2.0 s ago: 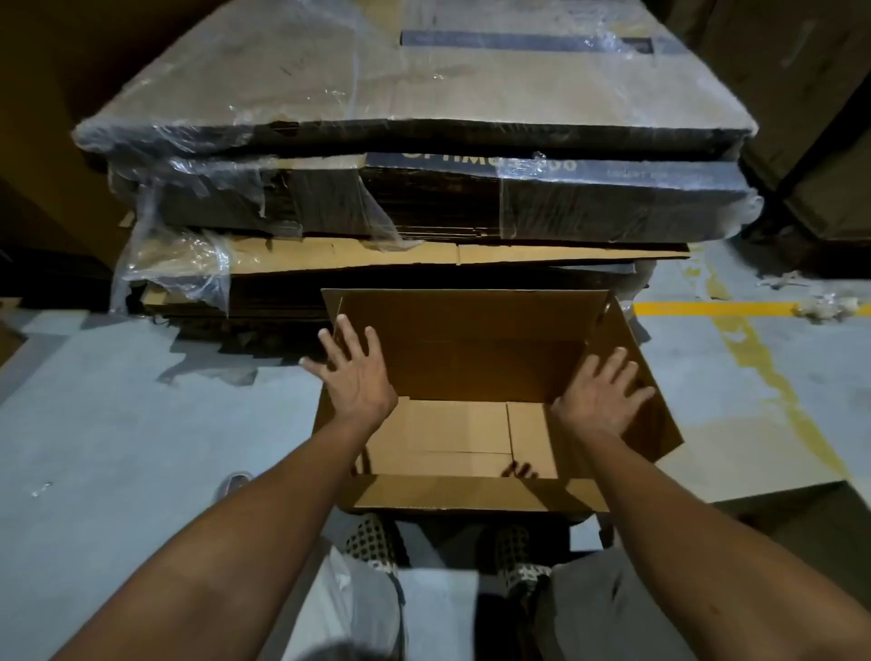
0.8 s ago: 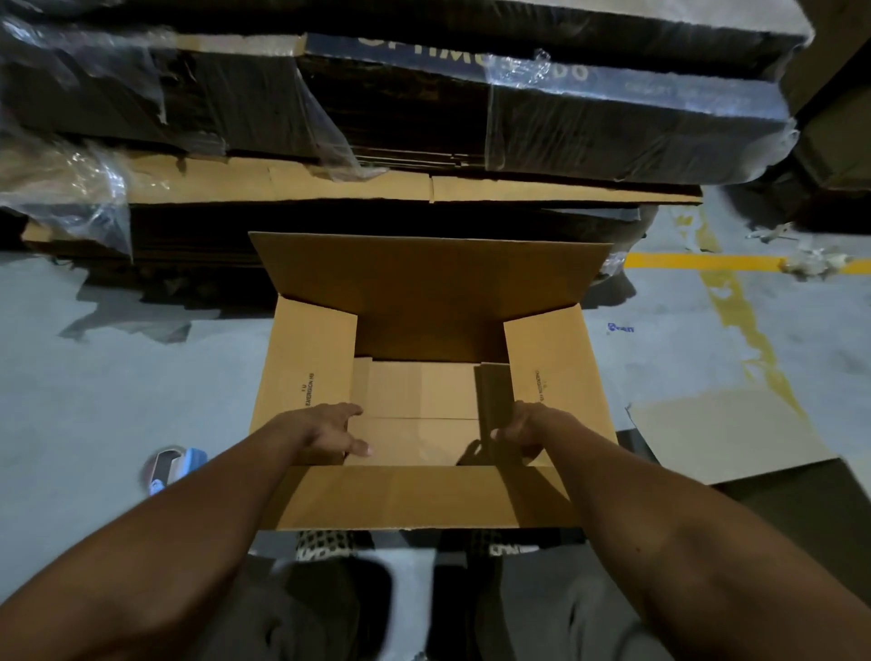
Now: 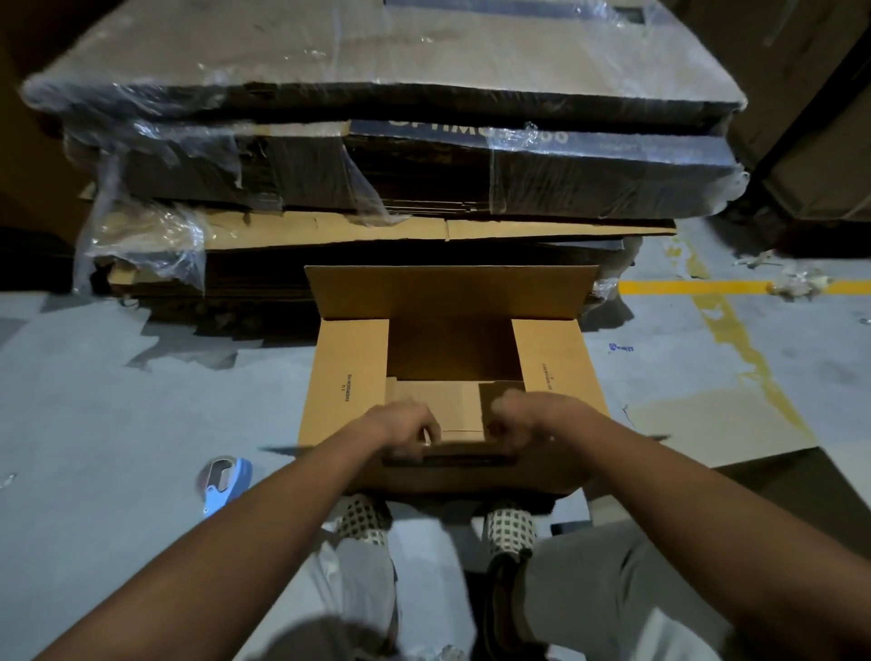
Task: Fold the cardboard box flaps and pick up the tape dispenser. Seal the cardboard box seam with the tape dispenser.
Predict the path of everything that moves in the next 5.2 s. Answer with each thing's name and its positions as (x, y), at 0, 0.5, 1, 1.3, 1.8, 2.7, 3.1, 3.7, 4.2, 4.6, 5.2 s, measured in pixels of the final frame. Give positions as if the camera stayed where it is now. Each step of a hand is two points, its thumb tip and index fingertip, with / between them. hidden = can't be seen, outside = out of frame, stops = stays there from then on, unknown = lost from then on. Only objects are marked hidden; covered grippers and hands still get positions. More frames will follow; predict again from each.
brown cardboard box: (449, 388) (451, 382) (447, 376) (444, 373) (450, 388) (438, 387) (491, 390) stops
blue tape dispenser with clear tape: (223, 485) (223, 485) (223, 485) (223, 485) (223, 485) (223, 485) (223, 485) (219, 475) (225, 459) (182, 376) (340, 321)
left hand: (418, 452)/(437, 438) (413, 412)/(416, 369) (411, 395)/(417, 339) (398, 390)/(395, 315) (394, 389)/(388, 351) (311, 384)/(312, 358) (210, 464)/(208, 457) (218, 501)/(204, 486) (219, 499)/(216, 484) (170, 423)/(158, 390) (336, 340)/(305, 304)
right hand: (506, 452)/(490, 434) (498, 407)/(508, 361) (468, 289)/(468, 235) (447, 313)/(467, 278) (455, 385)/(467, 355) (335, 384)/(348, 360) (238, 439)/(235, 421) (243, 484)/(244, 482) (240, 480)/(237, 462) (212, 372)/(238, 339) (358, 365)/(350, 306)

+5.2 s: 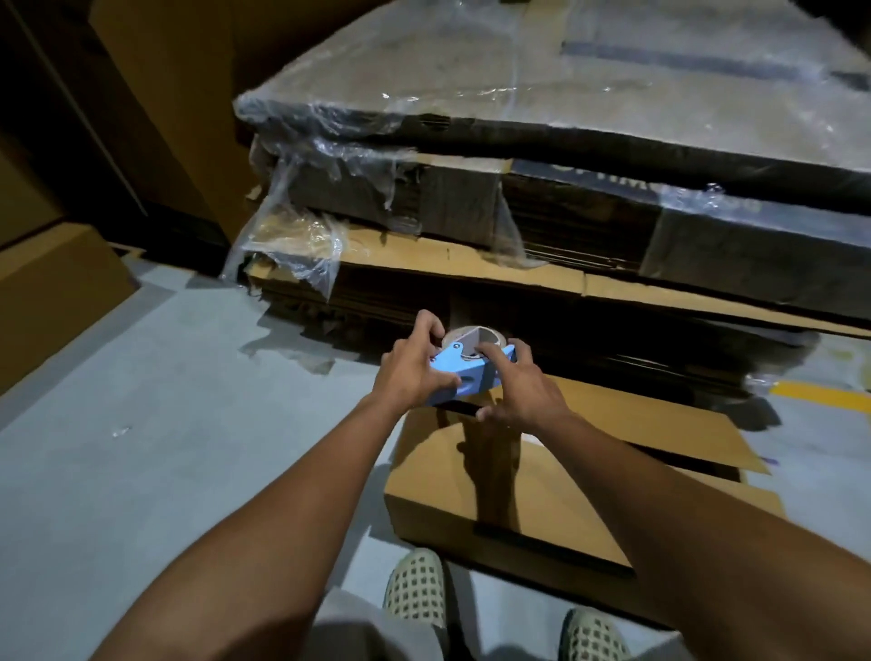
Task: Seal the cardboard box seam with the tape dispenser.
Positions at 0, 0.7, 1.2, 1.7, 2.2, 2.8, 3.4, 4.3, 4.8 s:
blue tape dispenser with clear tape: (471, 364) (510, 404) (498, 399) (502, 400) (475, 391) (471, 401) (463, 412) (468, 410) (462, 415)
left hand: (461, 383)/(439, 338) (474, 389)/(485, 381) (466, 394)/(467, 376) (457, 389)/(450, 372) (429, 380)/(417, 354) (394, 383)/(377, 353) (400, 397)/(383, 379) (401, 403)/(387, 384) (401, 402)/(402, 408)
right hand: (475, 414)/(478, 347) (519, 434)/(524, 387) (504, 435)/(509, 388) (515, 434)/(519, 390) (483, 412)/(486, 357) (477, 416)/(483, 369) (466, 425)/(473, 382) (476, 424)/(479, 379) (468, 429)/(470, 385)

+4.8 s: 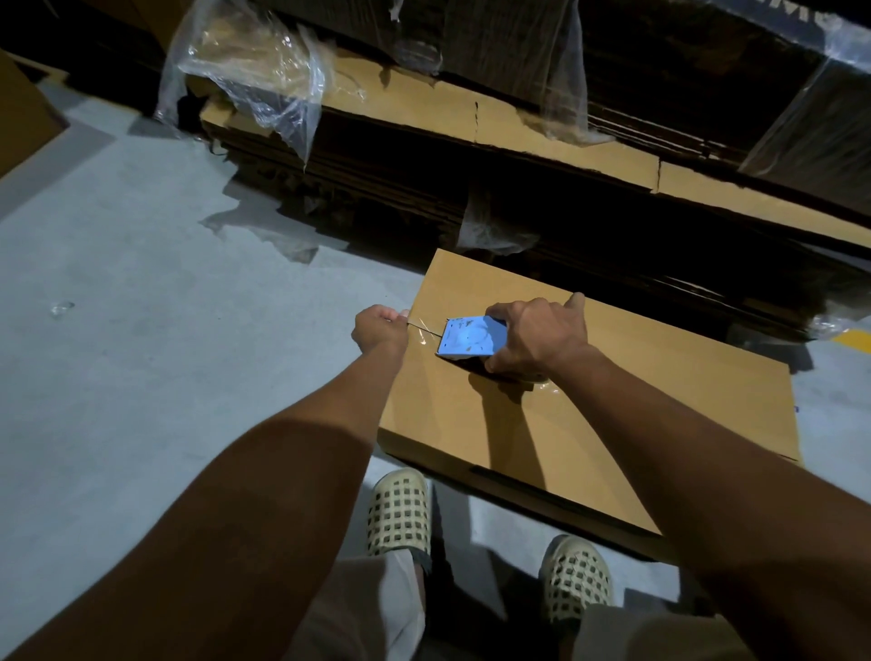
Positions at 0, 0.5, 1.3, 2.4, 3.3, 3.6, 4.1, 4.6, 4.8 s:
brown cardboard box: (585, 398) (593, 403) (590, 406) (568, 404) (542, 398) (541, 398) (544, 398) (539, 396) (536, 395)
blue tape dispenser with clear tape: (478, 341) (474, 344) (496, 349) (638, 400) (633, 401) (638, 402) (675, 415) (728, 434) (766, 449)
left hand: (400, 314)/(401, 321) (424, 315)/(408, 325) (421, 317)/(408, 326) (422, 317)/(406, 327) (611, 427)/(577, 360) (618, 447)/(585, 365) stops
right hand: (483, 358)/(491, 302) (469, 358)/(475, 300) (506, 366)/(499, 305) (657, 417)/(638, 355) (649, 417)/(641, 356) (658, 420)/(649, 356) (703, 434)/(684, 369) (759, 458)/(736, 390) (795, 478)/(774, 407)

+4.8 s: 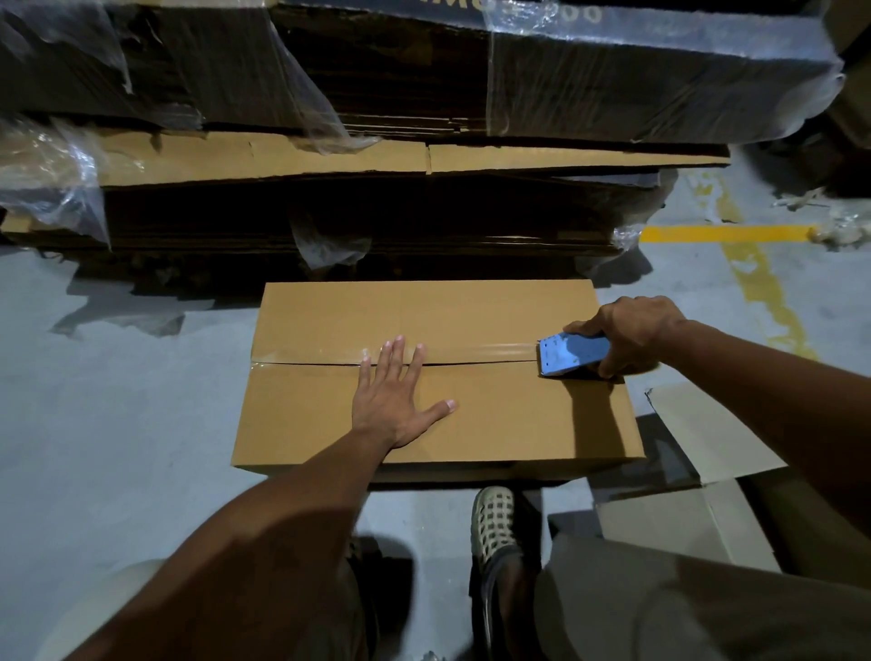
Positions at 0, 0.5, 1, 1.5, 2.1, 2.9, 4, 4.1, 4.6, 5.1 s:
brown cardboard box: (433, 376) (425, 375) (418, 375) (419, 376) (412, 377) (407, 378) (400, 377) (398, 379) (396, 380) (424, 379)
blue tape dispenser with clear tape: (573, 354) (574, 360) (578, 350) (575, 355) (660, 349) (669, 363) (646, 374) (649, 379) (684, 380) (692, 377)
left hand: (452, 399)/(417, 342) (556, 399)/(519, 333) (588, 410)/(530, 342) (586, 413)/(528, 345) (585, 417)/(530, 347) (604, 414)/(572, 341) (641, 392)/(618, 360) (638, 389)/(619, 360) (618, 387)/(630, 358) (611, 323)/(625, 351)
right hand: (594, 369)/(571, 318) (596, 372)/(569, 323) (609, 354)/(567, 307) (596, 354)/(566, 314) (669, 358)/(639, 312) (685, 367)/(654, 327) (658, 370)/(657, 351) (658, 373)/(655, 354) (704, 389)/(681, 336) (689, 397)/(703, 316)

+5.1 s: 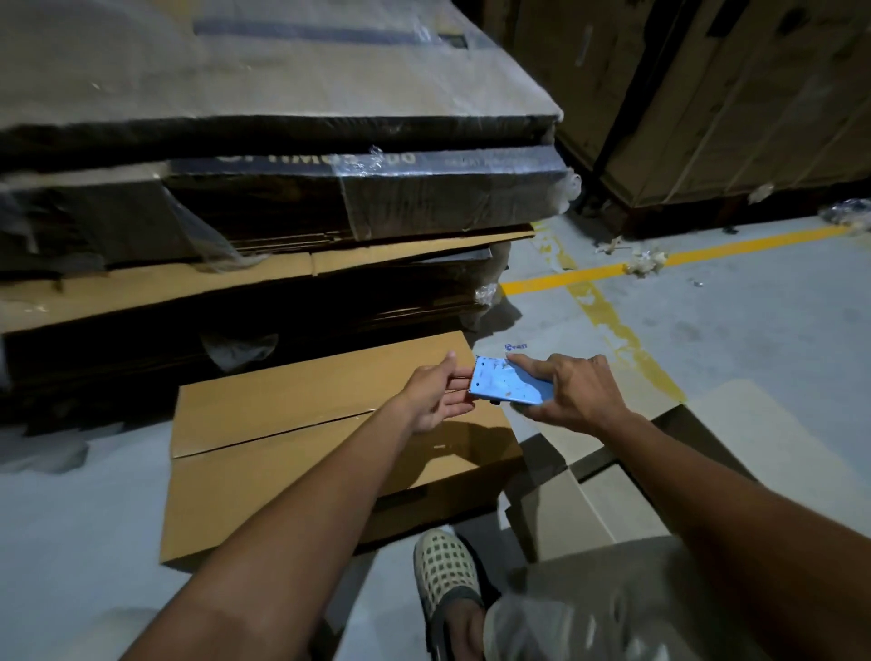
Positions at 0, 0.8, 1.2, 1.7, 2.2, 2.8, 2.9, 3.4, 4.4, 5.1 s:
brown cardboard box: (338, 443) (338, 443) (338, 443) (338, 443) (338, 443) (338, 443) (338, 443) (338, 443) (342, 433) (344, 424)
blue tape dispenser with clear tape: (513, 383) (529, 388) (526, 373) (509, 360) (497, 357) (497, 362) (496, 362) (495, 362) (494, 366) (494, 375)
left hand: (456, 359)/(474, 376) (492, 379)/(507, 388) (500, 346)/(504, 357) (464, 312)/(469, 317) (462, 320)/(466, 324) (462, 327)/(462, 331) (462, 327)/(462, 331) (462, 334)/(462, 337) (475, 338)/(476, 343) (470, 334)/(467, 345)
right hand: (514, 397)/(509, 341) (532, 411)/(540, 337) (526, 384)/(544, 335) (501, 356)/(522, 334) (491, 353)/(512, 337) (491, 356)/(511, 342) (490, 355)/(510, 341) (488, 355)/(509, 343) (490, 365)/(502, 342) (475, 341)/(497, 363)

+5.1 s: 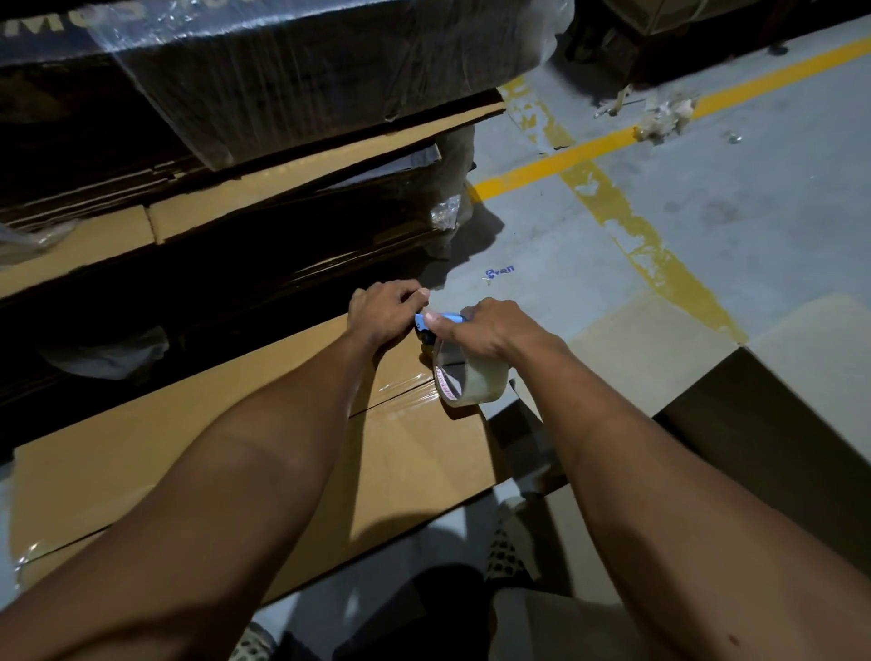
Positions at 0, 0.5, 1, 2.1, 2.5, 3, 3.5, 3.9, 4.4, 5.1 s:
brown cardboard box: (259, 457) (260, 462) (252, 466) (257, 501) (263, 511) (260, 512) (260, 519) (268, 513) (253, 520) (254, 516)
blue tape dispenser with clear tape: (459, 357) (471, 371) (500, 428) (543, 488) (546, 489) (567, 531) (588, 564) (569, 565) (546, 566) (535, 532)
left hand: (422, 288)/(422, 302) (421, 291)/(419, 302) (418, 293)/(418, 291) (492, 353)/(484, 347) (491, 416)/(491, 429) (486, 412)/(485, 421) (489, 413)/(490, 419) (508, 442)/(506, 448) (509, 493)/(523, 481) (489, 457)/(493, 441)
right hand: (421, 316)/(464, 331) (446, 340)/(476, 355) (476, 392)/(498, 406) (519, 464)/(526, 454) (520, 465)/(527, 453) (552, 507)/(552, 500) (572, 548)/(565, 529) (592, 655)/(589, 636) (548, 586)/(560, 558) (530, 546)/(541, 504)

